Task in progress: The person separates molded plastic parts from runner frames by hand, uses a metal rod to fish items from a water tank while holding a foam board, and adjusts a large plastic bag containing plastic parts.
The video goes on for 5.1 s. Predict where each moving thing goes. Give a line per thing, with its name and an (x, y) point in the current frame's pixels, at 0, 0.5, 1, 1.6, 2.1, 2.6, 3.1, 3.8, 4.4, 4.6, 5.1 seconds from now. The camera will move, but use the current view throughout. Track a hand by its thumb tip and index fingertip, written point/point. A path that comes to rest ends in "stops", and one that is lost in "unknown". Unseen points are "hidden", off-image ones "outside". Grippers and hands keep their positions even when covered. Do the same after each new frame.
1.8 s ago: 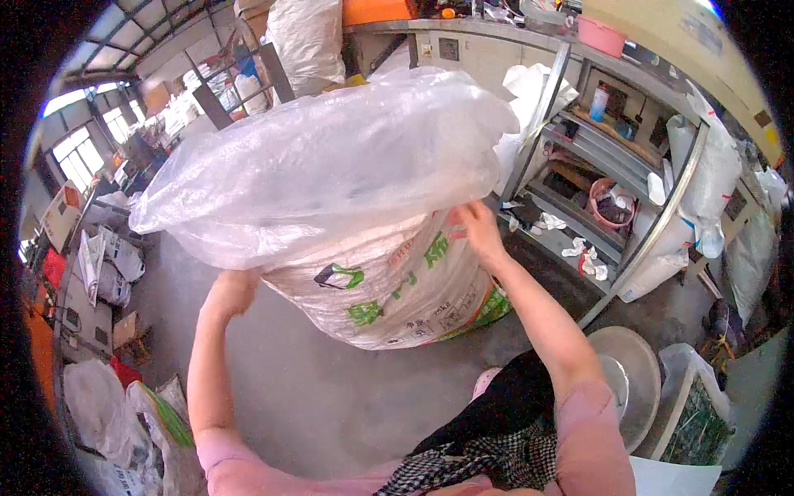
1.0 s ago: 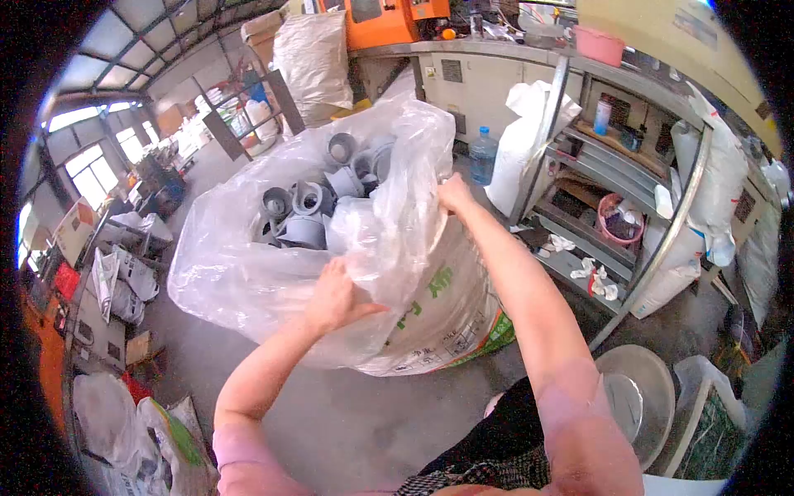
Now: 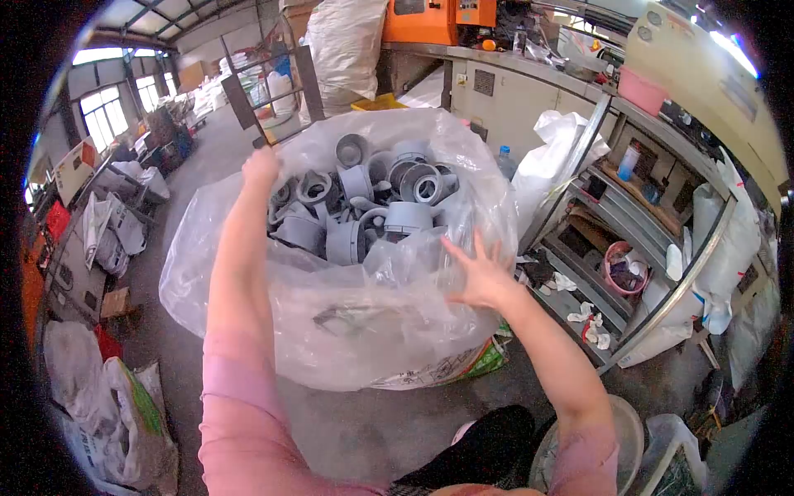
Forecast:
large clear plastic bag: (345, 248) (334, 226) (334, 227) (339, 226) (344, 228) (468, 216) stops
left hand: (275, 159)/(267, 149) (352, 150)/(367, 111) (330, 182)/(330, 164) (343, 207)/(368, 175) (315, 211)/(324, 187) (377, 202)/(373, 188) (397, 180)/(411, 173) (488, 272)/(500, 226) outside/(634, 485) outside outside
right hand: (450, 301)/(446, 241) (441, 256)/(463, 200) (431, 275)/(422, 233) (424, 278)/(422, 240) (440, 282)/(430, 246) (507, 278)/(512, 251) (564, 346)/(568, 332) outside/(608, 490) outside outside outside

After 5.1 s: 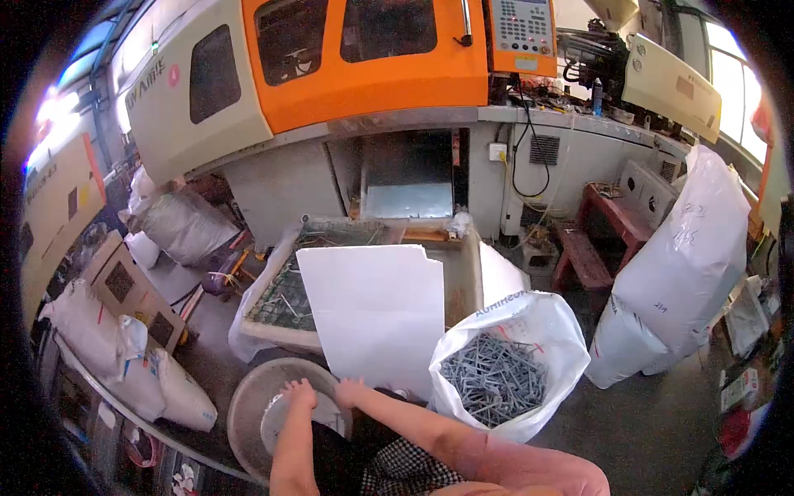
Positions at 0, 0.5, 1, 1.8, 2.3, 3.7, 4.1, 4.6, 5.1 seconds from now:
left hand: (313, 398)/(302, 382) (316, 401)/(314, 394) (303, 414)/(300, 413) (314, 406)/(311, 407) (310, 405)/(307, 405) (310, 402)/(311, 391) (312, 401)/(312, 392) (311, 405)/(311, 397) (310, 401)/(310, 399)
right hand: (341, 401)/(340, 391) (327, 424)/(312, 402) (322, 431)/(306, 413) (331, 426)/(320, 409) (325, 409)/(309, 395) (318, 413)/(319, 411) stops

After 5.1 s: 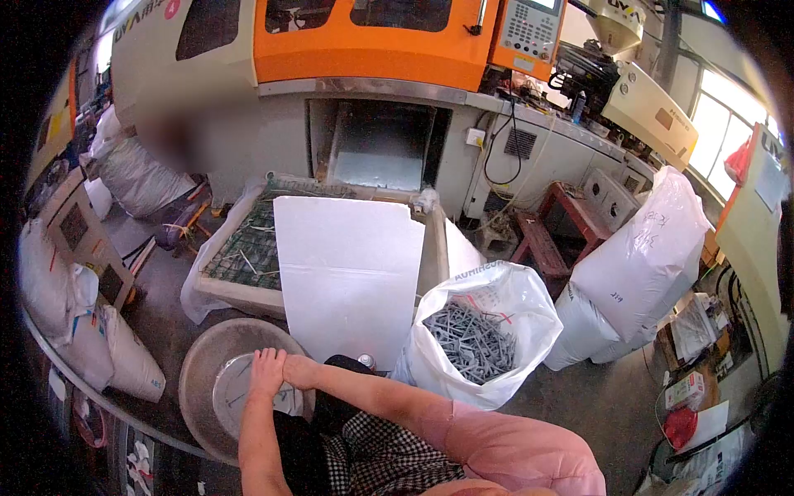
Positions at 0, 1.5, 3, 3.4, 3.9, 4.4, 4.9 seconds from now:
left hand: (281, 362)/(281, 359) (281, 362)/(283, 353) (282, 361)/(283, 352) (273, 355)/(270, 337) (279, 354)/(276, 341) (284, 354)/(282, 340) (317, 307)/(303, 271)
right hand: (288, 379)/(286, 375) (287, 376)/(284, 373) (291, 377)/(286, 371) (307, 318)/(295, 300) (395, 222)/(396, 201) (403, 220)/(405, 205) (406, 260)/(403, 248)

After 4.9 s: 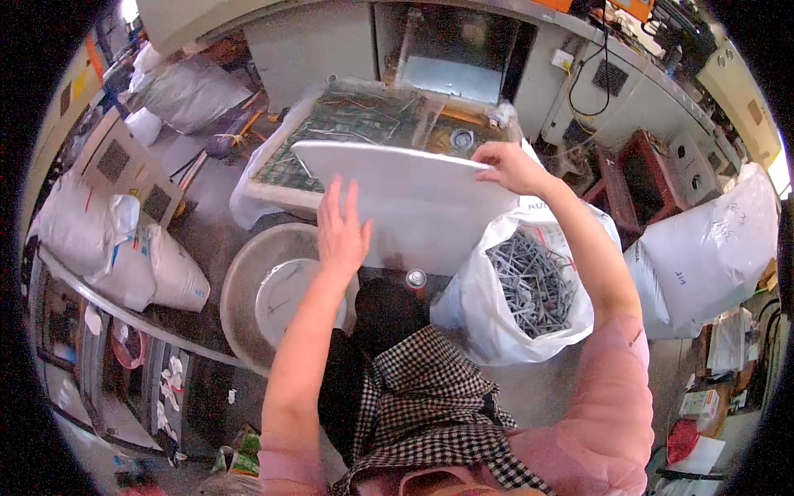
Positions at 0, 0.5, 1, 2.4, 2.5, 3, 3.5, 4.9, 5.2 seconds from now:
white foam board: (403, 205) (430, 191) (398, 192) (406, 190) (404, 191) (392, 192) (394, 190) (386, 183) (386, 184)
long metal rod: hidden (457, 154) (433, 179) (536, 149) (534, 151) (525, 156) (513, 155) (479, 154) (466, 156)
gray plastic fitting with curved stem: (460, 140) (460, 140) (460, 140) (449, 166) (449, 166) (444, 155) (440, 148) hidden hidden
left hand: (367, 223)/(353, 182) (402, 199)/(401, 185) (399, 204)/(402, 193) (404, 205)/(407, 192) (403, 204)/(406, 192) (396, 204)/(399, 194) stops
right hand: (478, 179)/(477, 165) (524, 188)/(524, 174) (486, 226)/(493, 224) (600, 190)/(595, 184) (590, 190)/(587, 183) (582, 195)/(581, 189) (545, 178)/(543, 176) (522, 180)/(520, 178) (498, 179)/(498, 179)

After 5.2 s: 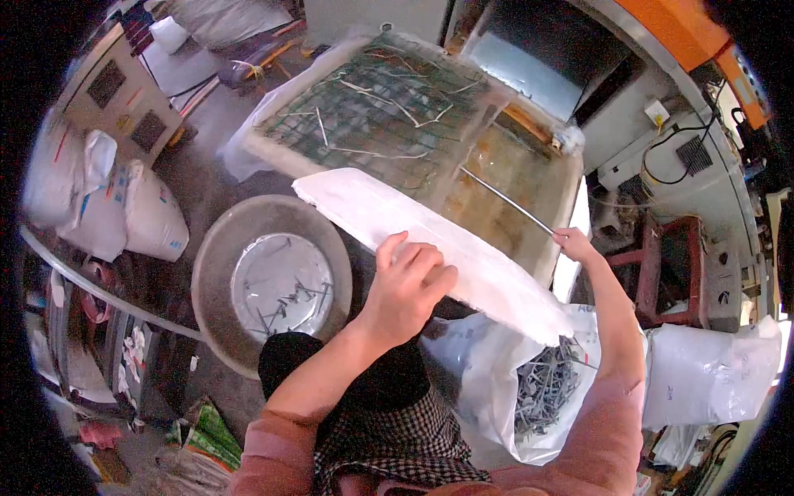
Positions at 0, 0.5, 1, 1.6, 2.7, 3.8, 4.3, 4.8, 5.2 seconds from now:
long metal rod: (546, 228) (532, 210) (519, 216) (524, 233) (493, 223) (499, 209) (506, 216) (517, 212) (520, 197)
left hand: (441, 283)/(449, 276) (439, 287)/(449, 277) (438, 285)/(446, 275) (437, 300)/(447, 287) stops
right hand: (553, 236)/(552, 232) (541, 218)/(538, 212) (522, 221)/(520, 214) (553, 245)/(548, 237) (505, 231)/(502, 220) (506, 213)/(503, 206) (514, 224)/(513, 216) (537, 226)/(535, 218) (528, 212)/(529, 210)

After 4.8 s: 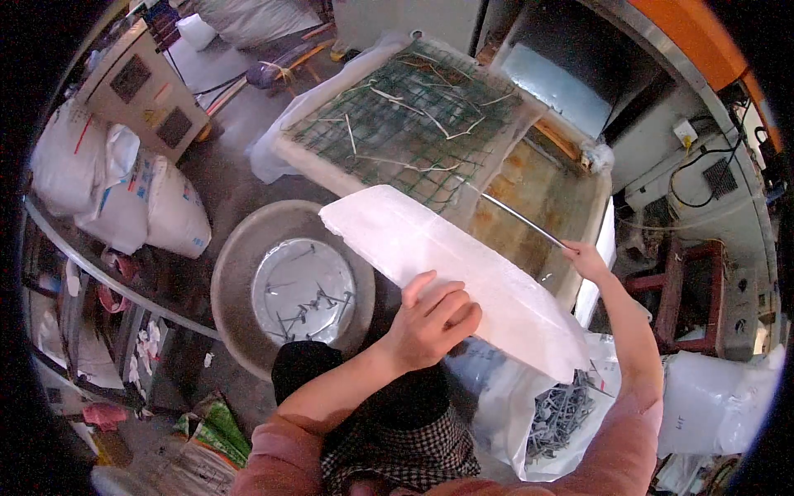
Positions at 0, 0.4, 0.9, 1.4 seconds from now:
white foam board: (457, 279) (458, 278) (459, 278) (493, 294)
long metal rod: (546, 234) (549, 219) (568, 230) (657, 327)
left hand: (466, 324)/(476, 312) (465, 325)/(474, 315) (474, 317)/(486, 306) (471, 298)/(494, 250)
right hand: (565, 251)/(563, 241) (556, 235)/(558, 232) (580, 244)/(581, 239) (598, 302)/(595, 292)

